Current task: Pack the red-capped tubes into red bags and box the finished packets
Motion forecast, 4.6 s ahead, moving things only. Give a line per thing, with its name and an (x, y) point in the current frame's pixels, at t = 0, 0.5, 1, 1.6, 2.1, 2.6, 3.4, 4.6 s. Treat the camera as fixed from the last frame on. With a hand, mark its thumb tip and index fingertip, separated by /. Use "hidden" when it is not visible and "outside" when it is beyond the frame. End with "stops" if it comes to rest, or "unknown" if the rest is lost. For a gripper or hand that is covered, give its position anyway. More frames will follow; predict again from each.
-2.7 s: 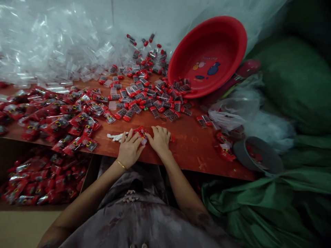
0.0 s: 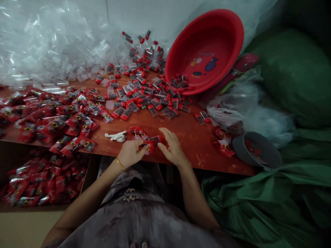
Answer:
red printed bag: (147, 145) (140, 146) (137, 141) (139, 143) (139, 144) (140, 143) (140, 143) hidden
red-capped tube: (156, 139) (156, 139) (157, 143) (157, 148) (150, 152) (152, 150) (146, 145) hidden
left hand: (148, 146)/(145, 152) (142, 148)/(142, 147) (138, 142)/(136, 145) (139, 141)/(139, 145) (138, 142)/(137, 145) (140, 144)/(139, 143) (147, 148)/(146, 149) (137, 152)/(137, 157)
right hand: (157, 143)/(156, 131) (148, 146)/(144, 151) (158, 143)/(159, 142) (161, 149)/(161, 148) (155, 150)/(153, 152) (154, 152)/(155, 150) (148, 149)/(146, 145) (148, 138)/(146, 139)

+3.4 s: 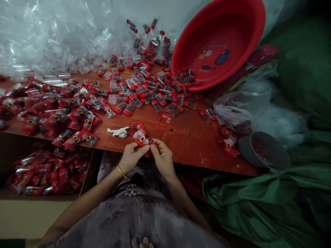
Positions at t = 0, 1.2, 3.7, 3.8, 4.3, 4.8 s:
red printed bag: (138, 127) (138, 127) (138, 127) (138, 127) (153, 131) (153, 138)
left hand: (150, 145)/(149, 146) (139, 148)/(139, 154) (85, 161)/(86, 159) (98, 157)/(98, 154) (156, 133)/(156, 131) (154, 137)/(154, 134)
right hand: (151, 146)/(149, 141) (151, 134)/(148, 136) (165, 121)/(163, 120) (164, 124)/(162, 123) (159, 142)/(163, 129) (159, 141)/(155, 140)

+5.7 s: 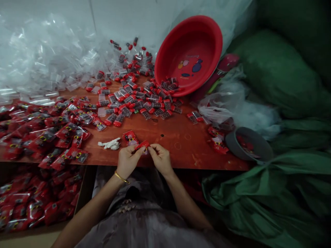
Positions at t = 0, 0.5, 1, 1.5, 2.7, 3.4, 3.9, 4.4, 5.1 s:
red printed bag: (143, 147) (138, 143) (136, 142) (134, 144) (138, 146) (135, 144) (141, 139) (142, 139) (142, 143)
red-capped tube: hidden hidden (164, 127) (163, 132) (153, 154) (148, 153) (149, 150) (151, 150) (154, 155)
left hand: (144, 147)/(146, 147) (141, 139)/(141, 140) (136, 138)/(135, 139) (132, 143)/(131, 145) (145, 150)/(143, 149) (145, 148)/(145, 149) (146, 150)/(149, 152) (147, 147)/(150, 149) (154, 148)/(155, 151)
right hand: (150, 147)/(147, 149) (147, 135)/(145, 141) (163, 128)/(162, 121) (163, 136)/(163, 133) (149, 157)/(147, 154) (146, 155)/(145, 156) (148, 152)/(146, 154) (151, 153)/(148, 153) (149, 157)/(151, 157)

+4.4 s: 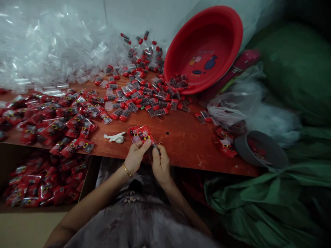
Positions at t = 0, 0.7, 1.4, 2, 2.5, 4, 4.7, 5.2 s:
red printed bag: (135, 134) (135, 134) (135, 134) (135, 134) (135, 135) (141, 140) (138, 137) (142, 144)
red-capped tube: (200, 118) (200, 118) (195, 114) (157, 127) (159, 131) (159, 131) (163, 137) (152, 159)
red-capped tube: (206, 116) (206, 116) (204, 112) (161, 124) stops
left hand: (152, 142)/(154, 145) (159, 143)/(159, 146) unknown
right hand: (155, 149)/(152, 148) (152, 152)/(155, 153) (190, 112)/(199, 110) (146, 134)/(149, 128) (139, 135)/(142, 136) (144, 141)/(144, 147) (160, 140)/(159, 137) (152, 155)/(151, 160)

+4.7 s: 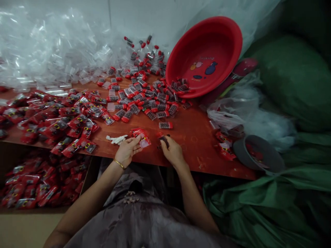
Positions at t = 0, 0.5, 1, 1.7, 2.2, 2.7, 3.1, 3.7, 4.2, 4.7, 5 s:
red printed bag: (142, 139) (146, 146) (145, 144) (151, 140) (148, 143) (143, 143) (135, 137) (139, 140) (142, 139) (141, 137) (147, 139)
red-capped tube: (164, 140) (154, 161) (153, 155) (158, 154) (158, 152) (152, 154) (150, 152) (149, 151) (151, 149) (153, 149) (160, 150)
left hand: (143, 135)/(139, 140) (146, 142)/(144, 146) (149, 147)/(145, 143) (155, 155)/(151, 151) (154, 148)/(154, 148) (145, 137)/(143, 139) (139, 133)/(136, 137) (146, 142)/(142, 140) (148, 143)/(143, 145) (145, 142)/(143, 148) (154, 145)/(152, 145)
right hand: (161, 142)/(161, 139) (155, 157)/(153, 162) (153, 153)/(151, 155) (161, 150)/(156, 152) (156, 151)/(153, 149) (155, 151)/(150, 150) (157, 160)/(151, 150) (152, 157)/(149, 147) (153, 155)/(153, 144) (153, 155)/(156, 142) (158, 155)/(159, 142)

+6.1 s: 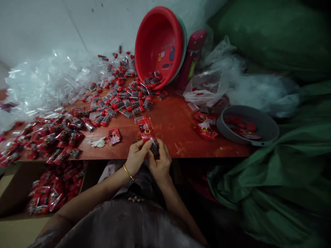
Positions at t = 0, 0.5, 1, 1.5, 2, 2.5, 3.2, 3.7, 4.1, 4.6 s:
red printed bag: (146, 130) (143, 131) (134, 135) (109, 133) (99, 135) (101, 137) hidden hidden hidden hidden
red-capped tube: (154, 146) (153, 147) (142, 148) (118, 144) (104, 140) (105, 142) hidden hidden hidden hidden
red-capped tube: (141, 119) (141, 119) (141, 119) (141, 119) (141, 119) (141, 119) (139, 125) (136, 125) stops
bunch of filled red packets: (64, 142) (64, 142) (64, 142) (64, 142) (64, 142) (64, 142) (64, 142) (64, 142) (47, 140) (38, 161)
left hand: (153, 142)/(154, 145) (149, 144)/(151, 158) (141, 140)/(143, 143) (111, 135)/(118, 138) (97, 138)/(111, 137) (100, 142)/(112, 144) (48, 138)/(58, 137) (86, 146)/(81, 137) (74, 149)/(76, 142) (59, 177)/(62, 170)
right hand: (149, 149)/(155, 137) (148, 149)/(154, 137) (137, 151)/(142, 139) (121, 147)/(121, 148) (103, 144)/(106, 148) (102, 148)/(111, 150) (135, 129)/(140, 122) (133, 128)/(135, 123) (67, 132)/(69, 122) (40, 161)/(49, 147)

